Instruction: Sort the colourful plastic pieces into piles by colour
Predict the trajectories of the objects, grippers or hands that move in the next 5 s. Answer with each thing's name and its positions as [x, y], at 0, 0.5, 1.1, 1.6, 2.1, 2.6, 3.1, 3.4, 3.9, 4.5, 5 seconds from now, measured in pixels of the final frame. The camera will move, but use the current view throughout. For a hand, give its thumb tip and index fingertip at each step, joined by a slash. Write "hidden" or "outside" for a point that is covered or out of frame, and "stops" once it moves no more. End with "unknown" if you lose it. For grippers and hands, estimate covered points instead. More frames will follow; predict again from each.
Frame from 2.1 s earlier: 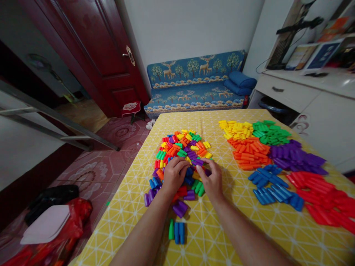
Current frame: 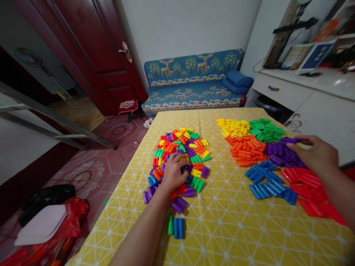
bunch of blue plastic pieces: hidden hidden hidden [187, 168] [195, 159] [194, 163] [197, 161] [197, 160] [196, 160] [187, 165] [187, 168]
left hand: [184, 171]/[192, 166] [184, 171]/[192, 165] [183, 163]/[189, 162] [186, 165]/[190, 164] [191, 170]/[190, 158] [187, 168]/[191, 162] [185, 163]/[187, 158] [182, 159]/[184, 154] [182, 176]/[188, 168] [183, 160]/[186, 157] [184, 162]/[190, 158]
right hand: [285, 142]/[296, 139] [263, 140]/[266, 137] [189, 168]/[191, 157] [189, 169]/[186, 157] [193, 163]/[192, 160] [191, 166]/[192, 159] [200, 161]/[200, 158] [199, 161]/[200, 155] [198, 161]/[199, 156] [191, 170]/[191, 165] [187, 171]/[186, 165]

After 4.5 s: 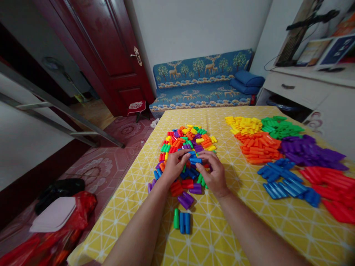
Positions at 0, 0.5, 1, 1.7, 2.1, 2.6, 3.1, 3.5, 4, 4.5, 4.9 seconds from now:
bunch of blue plastic pieces: [195, 159] [194, 161] [194, 161] [194, 161] [201, 157] [210, 155] [252, 153] hidden hidden hidden hidden
left hand: [191, 154]/[193, 152] [192, 156]/[197, 152] [190, 158]/[197, 154] [190, 157]/[197, 154] [192, 158]/[196, 153] [192, 159]/[196, 154] [192, 159]/[196, 154] [192, 160]/[195, 154] [190, 158]/[194, 154] [188, 160]/[187, 148] [184, 155]/[185, 148]
right hand: [199, 163]/[199, 158] [194, 164]/[193, 159] [194, 164]/[193, 159] [194, 164]/[193, 159] [200, 160]/[201, 155] [214, 153]/[214, 154] [250, 154]/[250, 152] unknown

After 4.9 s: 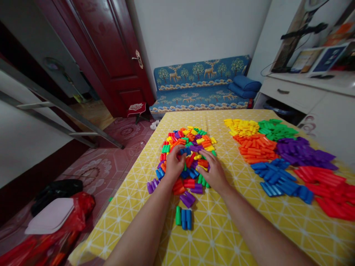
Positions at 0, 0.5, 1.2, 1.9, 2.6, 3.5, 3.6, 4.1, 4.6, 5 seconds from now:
bunch of blue plastic pieces: [185, 151] [199, 158] [206, 157] [203, 159] [200, 164] [268, 158] [276, 157] hidden hidden hidden
blue plastic pieces: hidden hidden [192, 160] [191, 153] [180, 146] [189, 152] [190, 152] [189, 159] [195, 163] [193, 158]
left hand: [185, 155]/[186, 148] [196, 163]/[195, 155] [192, 163]/[192, 160] [194, 155]/[191, 154] [184, 148]/[182, 152] [189, 157]/[188, 154] [188, 157]/[188, 154] [184, 160]/[190, 155] [198, 171]/[201, 158] [194, 162]/[198, 156]
right hand: [199, 166]/[199, 152] [203, 160]/[202, 155] [205, 158]/[208, 156] [199, 163]/[200, 155] [198, 168]/[198, 165] unknown

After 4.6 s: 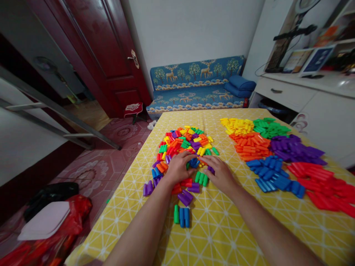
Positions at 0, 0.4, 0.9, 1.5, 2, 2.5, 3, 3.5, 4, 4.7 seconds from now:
blue plastic pieces: [192, 163] [191, 158] [190, 158] [192, 164] [196, 168] [253, 162] hidden hidden hidden hidden
orange plastic piece: [205, 161] [204, 161] [239, 140] hidden hidden hidden hidden hidden hidden hidden
left hand: [196, 170]/[198, 157] [192, 161]/[195, 155] [192, 159]/[193, 154] [196, 165]/[195, 153] [196, 163]/[197, 154] [195, 161]/[196, 157] [194, 160]/[196, 158] [191, 160]/[194, 156] [195, 168]/[195, 154] [197, 167]/[196, 162]
right hand: [206, 169]/[199, 158] [207, 164]/[204, 159] [233, 147]/[236, 144] [200, 169]/[194, 159] [198, 169]/[192, 161] [258, 161]/[254, 160] [245, 169]/[241, 168] [204, 160]/[204, 149] [200, 164]/[197, 154] [206, 151]/[206, 154]

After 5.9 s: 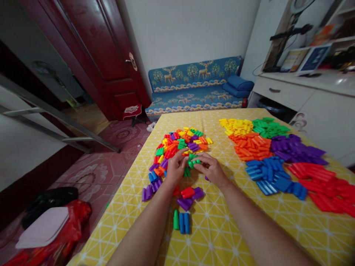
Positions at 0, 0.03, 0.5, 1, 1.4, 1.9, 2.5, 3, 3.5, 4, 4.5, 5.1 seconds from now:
bunch of green plastic pieces: [192, 160] [192, 160] [214, 146] hidden hidden hidden hidden hidden hidden hidden hidden hidden
green plastic piece: [160, 151] [160, 151] [160, 151] [160, 151] [160, 151] [161, 151] [184, 143] [187, 149] [187, 149] [187, 149] [187, 149] hidden
orange plastic piece: hidden hidden hidden hidden hidden hidden hidden hidden [189, 155] [196, 158] [204, 154] [197, 157]
bunch of orange plastic pieces: hidden hidden hidden hidden hidden hidden hidden hidden hidden hidden [174, 151] [185, 158]
left hand: [190, 158]/[190, 151] [190, 157]/[190, 151] [189, 159]/[191, 154] [188, 160]/[193, 156] [181, 156]/[183, 151] [162, 154]/[159, 147] [186, 149]/[187, 139] [186, 158]/[189, 151] [185, 160]/[187, 152] [191, 160]/[192, 158] [180, 156]/[178, 149] [185, 162]/[189, 153]
right hand: [194, 164]/[192, 163] [194, 165]/[192, 163] [215, 148]/[215, 144] unknown

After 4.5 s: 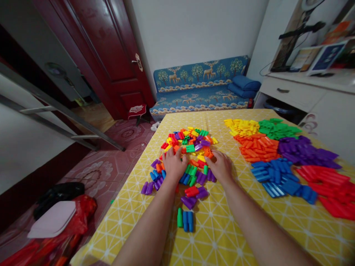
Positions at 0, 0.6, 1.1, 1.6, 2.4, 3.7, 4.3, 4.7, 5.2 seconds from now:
orange plastic piece: [208, 154] [202, 157] [242, 140] hidden hidden hidden hidden hidden hidden
bunch of orange plastic pieces: [179, 150] [189, 157] [190, 157] [190, 157] [195, 157] [193, 157] [198, 158] [241, 139] hidden
left hand: [184, 156]/[182, 149] [190, 161]/[193, 153] [190, 161]/[192, 154] [190, 161]/[193, 154] [191, 161]/[197, 155] [190, 161]/[193, 149] [194, 160]/[196, 156] [193, 158]/[195, 156] [188, 156]/[183, 147]
right hand: [207, 157]/[209, 154] [201, 159]/[200, 156] [245, 143]/[244, 145] [198, 162]/[197, 149] [201, 161]/[197, 151] [197, 158]/[195, 149] [199, 157]/[199, 154] [256, 138]/[249, 141] [199, 168]/[198, 156]

